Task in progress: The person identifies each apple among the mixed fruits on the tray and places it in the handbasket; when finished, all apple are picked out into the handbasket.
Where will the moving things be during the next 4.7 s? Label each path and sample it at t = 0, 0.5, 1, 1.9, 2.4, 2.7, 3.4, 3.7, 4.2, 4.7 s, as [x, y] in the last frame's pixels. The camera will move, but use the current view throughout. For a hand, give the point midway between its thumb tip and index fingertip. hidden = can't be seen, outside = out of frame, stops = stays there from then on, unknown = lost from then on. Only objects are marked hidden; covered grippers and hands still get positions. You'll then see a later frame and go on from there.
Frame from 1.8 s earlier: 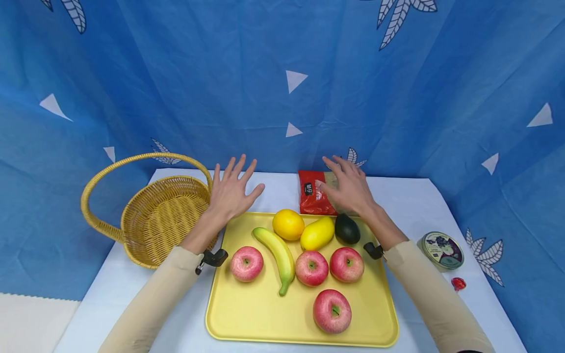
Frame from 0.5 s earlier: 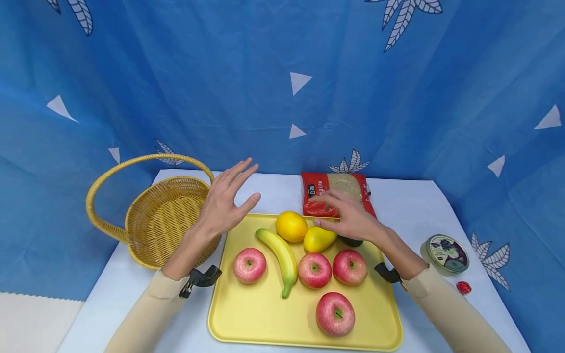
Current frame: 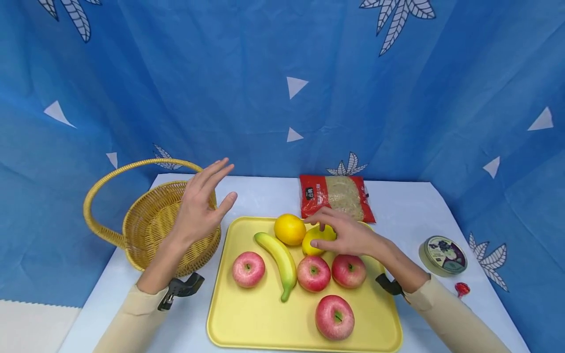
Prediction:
left hand: [231, 181] [195, 177] [159, 175] [133, 176] [124, 171] [118, 172] [97, 183] stops
right hand: [307, 236] [308, 249] [307, 259] [306, 273] [305, 279] stops

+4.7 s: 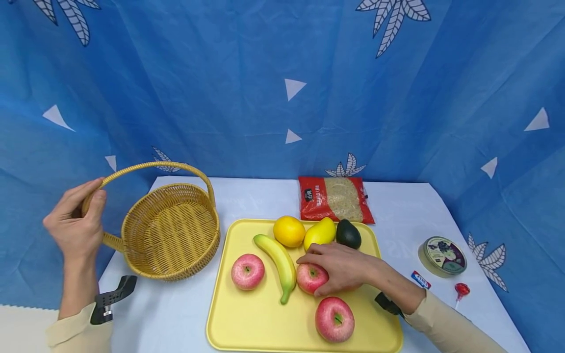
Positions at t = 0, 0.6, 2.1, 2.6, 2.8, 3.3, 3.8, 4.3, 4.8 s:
red apple: [312, 277] [310, 274] [280, 259] [267, 254] [263, 253] [245, 253] [229, 246] [214, 238] [199, 238]
right hand: [305, 283] [301, 279] [269, 263] [257, 260] [253, 258] [234, 259] [217, 251] [202, 241] [188, 242]

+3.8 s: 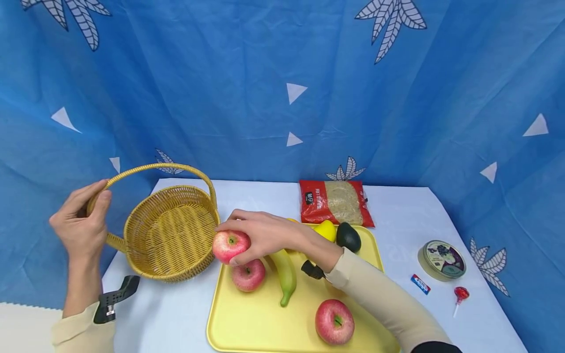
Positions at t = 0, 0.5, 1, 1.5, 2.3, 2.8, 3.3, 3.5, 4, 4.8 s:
red apple: [231, 245] [216, 238] [202, 238] [190, 240] [190, 242] [190, 244] [189, 241] [189, 238] stops
right hand: [220, 250] [205, 241] [190, 242] [179, 245] [178, 247] [179, 249] [176, 244] [176, 241] stops

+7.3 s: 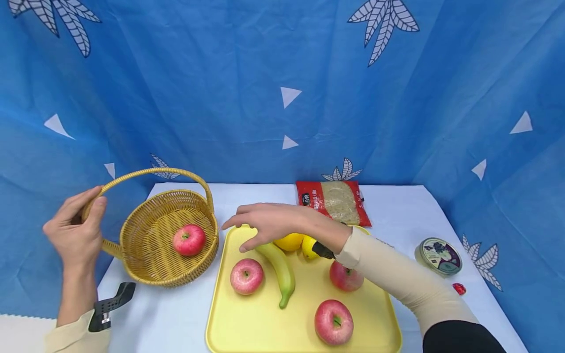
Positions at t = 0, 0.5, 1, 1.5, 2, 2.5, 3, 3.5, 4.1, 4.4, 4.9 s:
right hand: [229, 243] [259, 252] [291, 258] [316, 260] [331, 258] [339, 261] [344, 268] [344, 277] [342, 279] stops

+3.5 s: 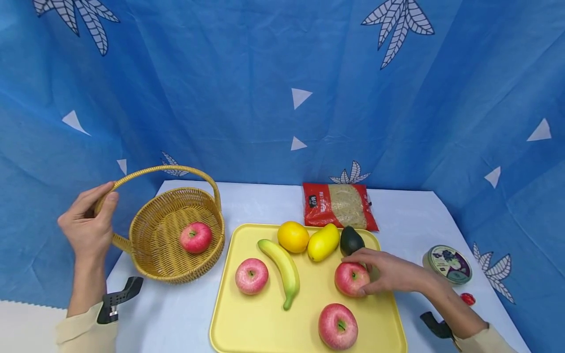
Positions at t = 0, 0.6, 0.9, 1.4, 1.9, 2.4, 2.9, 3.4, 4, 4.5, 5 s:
red apple: [351, 278] [352, 279] [352, 279] [352, 279] [350, 279] [344, 278] [337, 277] [331, 275] [326, 271] [321, 267] [314, 266]
right hand: [350, 281] [348, 283] [346, 284] [346, 284] [344, 283] [339, 281] [332, 280] [325, 278] [321, 274] [315, 272] [308, 269]

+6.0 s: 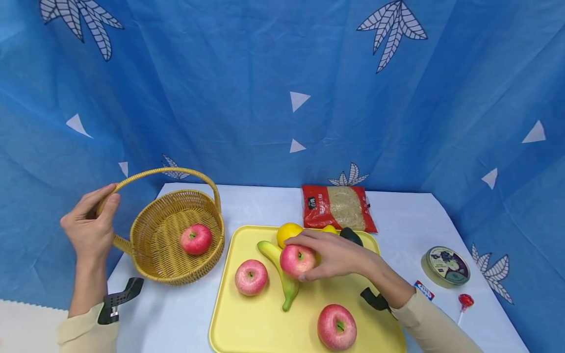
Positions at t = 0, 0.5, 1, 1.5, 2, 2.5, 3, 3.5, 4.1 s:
red apple: [298, 260] [290, 259] [284, 258] [277, 257] [269, 256] [260, 256] [255, 255] [249, 256] [240, 257]
right hand: [292, 265] [283, 264] [277, 263] [269, 263] [261, 262] [252, 261] [247, 260] [240, 262] [231, 263]

